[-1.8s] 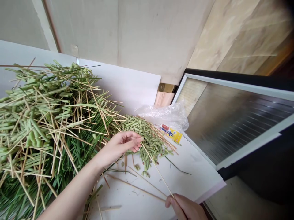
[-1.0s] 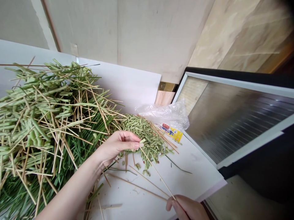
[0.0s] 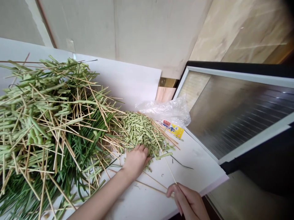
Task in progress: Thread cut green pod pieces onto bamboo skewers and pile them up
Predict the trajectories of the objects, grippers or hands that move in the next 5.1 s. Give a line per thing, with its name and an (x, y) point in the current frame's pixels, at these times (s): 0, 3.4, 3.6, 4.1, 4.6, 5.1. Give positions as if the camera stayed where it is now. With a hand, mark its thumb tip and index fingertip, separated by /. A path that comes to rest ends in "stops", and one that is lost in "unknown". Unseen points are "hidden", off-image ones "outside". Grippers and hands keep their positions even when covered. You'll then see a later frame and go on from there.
bamboo skewer: hidden (165, 166) (167, 168) (169, 166) (171, 168) (176, 167)
cut green pod piece: hidden (162, 160) (163, 158) (166, 156) (167, 156) (172, 152)
cut green pod piece: hidden (144, 137) (158, 152) (164, 152) (167, 152) (171, 149)
left hand: (147, 158)/(147, 155) (147, 139)/(145, 142) (157, 150)/(156, 153) (162, 156)/(161, 157) (162, 155)/(160, 154) (151, 156)/(151, 157)

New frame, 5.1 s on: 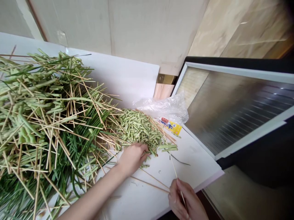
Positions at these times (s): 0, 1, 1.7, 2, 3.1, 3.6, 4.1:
bamboo skewer: (173, 164) (159, 163) (158, 165) (157, 164) (158, 164) stops
cut green pod piece: (169, 149) (156, 156) (154, 158) (154, 157) (155, 157) stops
cut green pod piece: (167, 146) (155, 153) stops
left hand: (148, 154)/(148, 154) (136, 127)/(134, 126) (139, 127)/(138, 129) (140, 129)/(138, 130) (141, 128)/(138, 132) (141, 131)/(138, 134) (143, 132)/(140, 136)
right hand: (176, 178)/(173, 201) (167, 182)/(163, 207) (165, 184)/(162, 211) (165, 184)/(161, 209) (166, 184)/(161, 208) (167, 182)/(162, 206) (167, 181)/(163, 206)

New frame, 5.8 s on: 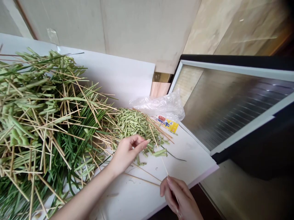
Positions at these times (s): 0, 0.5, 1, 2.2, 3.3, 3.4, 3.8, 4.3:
bamboo skewer: (164, 164) (167, 163) (165, 163) (163, 164) (158, 163) (156, 164) stops
cut green pod piece: (161, 155) (165, 153) (162, 154) (160, 154) (156, 157) (154, 159) stops
cut green pod piece: (160, 152) (163, 150) (161, 151) (159, 152) (155, 154) (153, 157) stops
left hand: (149, 141)/(143, 148) (129, 133)/(129, 128) unknown
right hand: (167, 175)/(162, 196) (169, 174)/(164, 194) (166, 175)/(162, 195) (165, 174)/(161, 194) (163, 177)/(160, 200) (162, 179)/(159, 202) (162, 179)/(159, 202) (162, 177)/(159, 198)

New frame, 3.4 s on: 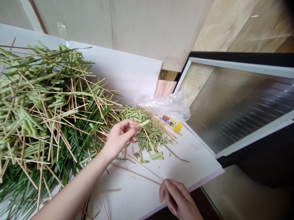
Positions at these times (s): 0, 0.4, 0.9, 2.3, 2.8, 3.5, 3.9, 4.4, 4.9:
bamboo skewer: (160, 163) (160, 163) (160, 163) (165, 163) (170, 163) (171, 163) (171, 163) (165, 163) (158, 163)
cut green pod piece: (158, 158) (158, 158) (158, 158) (163, 155) (167, 152) (168, 150) (168, 150) (162, 153) (155, 156)
cut green pod piece: (157, 155) (157, 155) (157, 155) (162, 152) (166, 148) (168, 148) (167, 147) (161, 151) (154, 154)
cut green pod piece: (144, 123) (145, 124) (144, 128) (159, 147) (165, 144) (166, 143) (166, 142) (159, 145) (153, 149)
cut green pod piece: hidden hidden hidden hidden hidden hidden hidden (144, 132) (142, 126)
left hand: (141, 127)/(139, 128) (141, 128)/(139, 129) (142, 134)/(138, 133) (151, 155)/(152, 157) (153, 145)/(154, 142) (136, 156)/(140, 157) (136, 153)/(140, 153) (143, 134)/(144, 131) (142, 130)/(140, 127)
right hand: (165, 178)/(161, 201) (166, 178)/(162, 201) (166, 176)/(162, 196) (169, 175)/(163, 194) (172, 172)/(164, 192) (171, 171)/(165, 188) (171, 171)/(164, 188) (167, 173)/(160, 193) (163, 176)/(157, 197)

